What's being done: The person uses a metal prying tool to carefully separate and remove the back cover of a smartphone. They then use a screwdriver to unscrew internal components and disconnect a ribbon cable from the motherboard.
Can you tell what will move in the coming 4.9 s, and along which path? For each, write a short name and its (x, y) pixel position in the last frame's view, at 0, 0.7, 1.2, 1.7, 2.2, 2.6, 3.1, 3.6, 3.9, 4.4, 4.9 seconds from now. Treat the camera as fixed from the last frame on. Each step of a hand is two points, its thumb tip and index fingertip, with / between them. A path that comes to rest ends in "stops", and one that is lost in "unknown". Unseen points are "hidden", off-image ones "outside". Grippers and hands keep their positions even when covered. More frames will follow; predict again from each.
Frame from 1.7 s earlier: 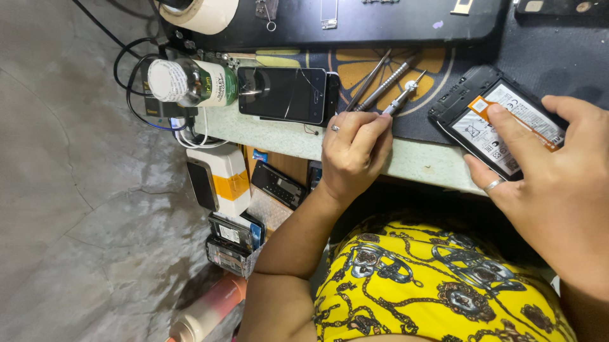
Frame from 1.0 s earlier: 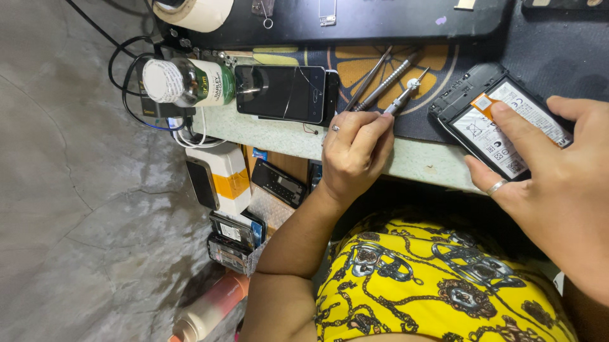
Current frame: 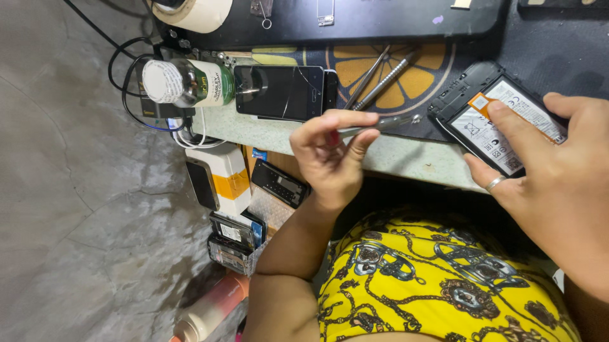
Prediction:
silver screwdriver with red cap: (379, 125) (406, 117) (397, 98) (412, 96) (408, 103) (415, 102) stops
metal prying tool: (382, 85) (382, 85) (382, 85) (382, 85) (382, 85) (382, 85) (382, 85) (376, 78) (365, 65) (360, 79) (392, 121)
small black plastic phone cover piece: (462, 89) (462, 86) (465, 83) (468, 84) (469, 83) (468, 81) (465, 77) (470, 77) (469, 76) (475, 71) (482, 71)
left hand: (377, 134)/(337, 118) (419, 117)/(400, 99) (388, 109)/(355, 106) (394, 117)/(402, 103) (396, 117)/(401, 105) (334, 97)/(324, 88) (364, 109)/(358, 99) (367, 100)/(356, 98) (360, 90)/(347, 80) (373, 101)/(358, 86) (421, 122)/(403, 110)
right hand: (481, 163)/(506, 110) (482, 159)/(504, 108) (482, 156)/(505, 115) (481, 156)/(509, 120) (477, 157)/(521, 120) (474, 154)/(522, 117) (471, 150)/(517, 116) (469, 150)/(515, 108) (470, 149)/(516, 108) (465, 153)/(512, 120) (466, 157)/(515, 123)

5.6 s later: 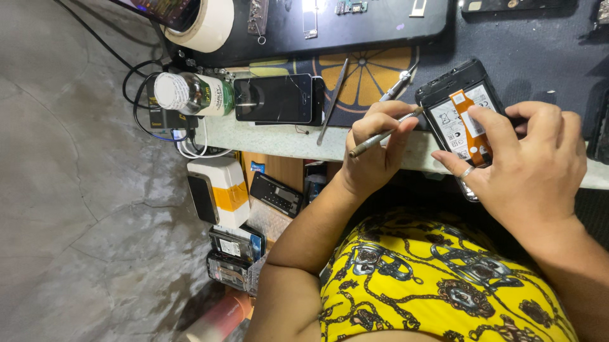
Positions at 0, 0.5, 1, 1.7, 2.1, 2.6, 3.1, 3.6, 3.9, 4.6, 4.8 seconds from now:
metal prying tool: (385, 134) (405, 147) (385, 141) (384, 140) (389, 128) (417, 166) (391, 164) (416, 141) (425, 136) (444, 174) (443, 177)
left hand: (415, 124)/(392, 119) (433, 133)/(415, 123) (417, 128)/(406, 118) (416, 125)/(405, 117) (420, 117)/(408, 107) (425, 139)/(427, 129) (422, 132)/(418, 128) (449, 123)/(444, 116) (459, 112)/(449, 107) (466, 133)/(460, 124) (464, 124)/(454, 132)
right hand: (445, 156)/(480, 120) (448, 156)/(481, 121) (446, 155)/(482, 122) (447, 155)/(482, 122) (448, 155)/(482, 122) (453, 157)/(479, 123) (452, 154)/(479, 124) (454, 156)/(478, 127) (452, 154)/(477, 123) (456, 160)/(479, 118) (462, 163)/(475, 116)

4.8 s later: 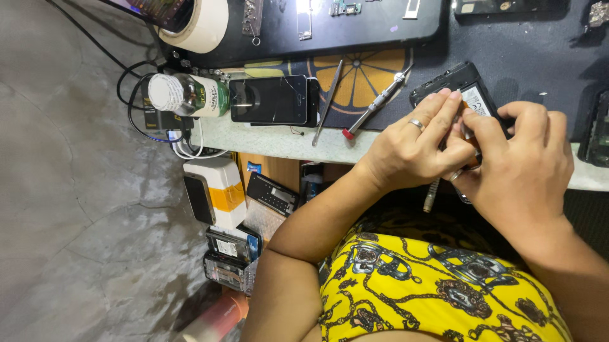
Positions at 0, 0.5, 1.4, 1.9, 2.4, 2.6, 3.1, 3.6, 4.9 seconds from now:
opened smartphone with exposed battery: (466, 125) (465, 125) (458, 129) (453, 131) (453, 131) (452, 131) (453, 131) (450, 134) (454, 128)
metal prying tool: (437, 180) (436, 181) (371, 148) (387, 144) (387, 141) (390, 130) (414, 175) (369, 160) (372, 165)
small black plastic phone cover piece: (445, 82) (443, 81) (441, 85) (437, 89) (437, 88) (435, 87) (436, 86) (432, 92) (421, 101)
left hand: (457, 126)/(447, 134) (456, 124)/(446, 134) (404, 125)/(392, 121) (418, 126)/(409, 118) (422, 120)/(410, 114) (426, 111)/(403, 109) (433, 129)/(431, 123) (397, 129)/(388, 125) (397, 147)/(393, 138)
right hand: (456, 165)/(468, 118) (461, 161)/(471, 123) (464, 129)/(495, 108) (464, 113)/(459, 91) (462, 112)/(456, 91) (460, 113)/(456, 90) (460, 110)/(456, 90) (461, 114)/(458, 95) (431, 142)/(433, 94)

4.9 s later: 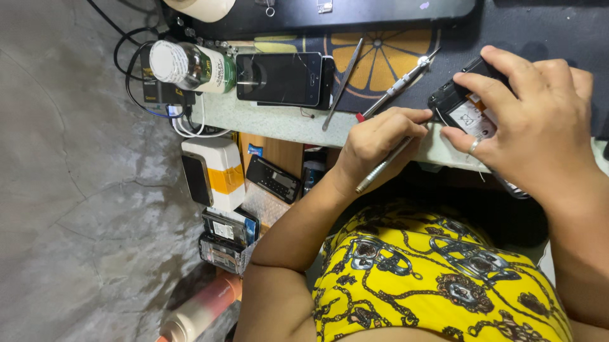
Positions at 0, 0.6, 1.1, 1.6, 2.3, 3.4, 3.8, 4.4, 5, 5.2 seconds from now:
metal prying tool: (392, 155) (381, 152) (380, 146) (387, 178) (401, 169) (403, 172) (384, 175) (387, 156) (386, 182) (390, 187)
left hand: (419, 137)/(418, 127) (412, 138)/(414, 130) (416, 138)/(414, 129) (414, 154)/(409, 153) (416, 156)/(407, 161) (423, 144)/(409, 157) (414, 138)/(412, 135) (414, 135)/(418, 121) (417, 142)/(408, 146) (415, 142)/(417, 139)

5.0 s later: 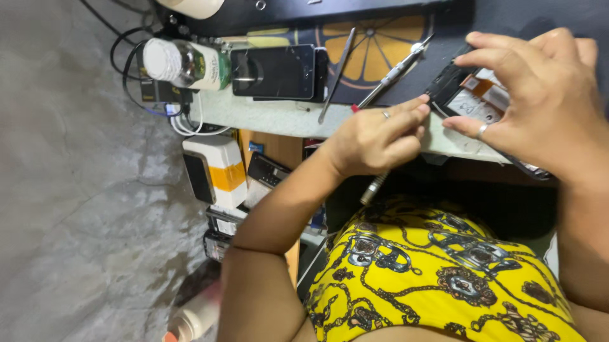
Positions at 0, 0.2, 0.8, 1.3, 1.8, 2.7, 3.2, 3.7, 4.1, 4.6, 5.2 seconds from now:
opened smartphone with exposed battery: (483, 105) (481, 106) (489, 105) (493, 125) (490, 127) (501, 141) (501, 143) (502, 146) (502, 145) (496, 114) (496, 114)
metal prying tool: (384, 175) (389, 180) (392, 170) (392, 172) (396, 166) (395, 162) (397, 159) (399, 158) stops
small black plastic phone cover piece: (451, 76) (448, 77) (450, 81) (444, 89) (441, 92) (466, 56) (465, 64) (434, 97) (436, 96) (542, 50) (547, 70)
left hand: (417, 133)/(407, 137) (415, 133)/(416, 130) (415, 141)/(423, 125) (414, 138)/(418, 127) (415, 134)/(419, 124) (417, 122)/(419, 115) (417, 122)/(419, 117) (416, 124)/(420, 116) (417, 123)/(421, 116) stops
right hand: (456, 127)/(467, 61) (454, 129)/(469, 63) (453, 119)/(462, 60) (461, 109)/(443, 71) (458, 102)/(444, 77) (463, 96)/(439, 72) (459, 106)/(441, 79) (449, 103)/(444, 76) (469, 97)/(449, 75) (527, 65)/(516, 52) (584, 88)/(559, 67)

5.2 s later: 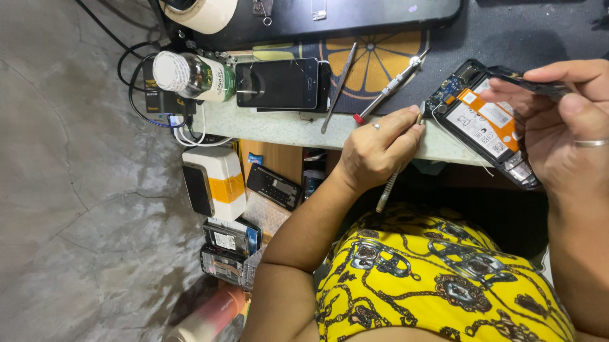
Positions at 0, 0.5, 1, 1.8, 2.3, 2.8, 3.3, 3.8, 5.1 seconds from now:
opened smartphone with exposed battery: (489, 120) (489, 120) (489, 120) (470, 107) (465, 99) stops
metal prying tool: (400, 165) (397, 167) (388, 185) (360, 104) (381, 161) (386, 158) (394, 161) (397, 162) (400, 164)
small black plastic phone cover piece: (528, 84) (500, 73) (498, 103) (379, 79) stops
left hand: (416, 132)/(418, 125) (417, 132)/(415, 125) (415, 146)/(401, 134) (371, 86)/(361, 74) (403, 143)/(400, 125) (411, 133)/(405, 126) (414, 135)/(408, 130) (417, 137)/(411, 129) (419, 135)/(413, 134)
right hand: (562, 100)/(539, 81) (508, 82)/(527, 62) (488, 108)/(504, 97) (460, 138)/(475, 99) (454, 139)/(465, 100) (451, 131)/(460, 100) stops

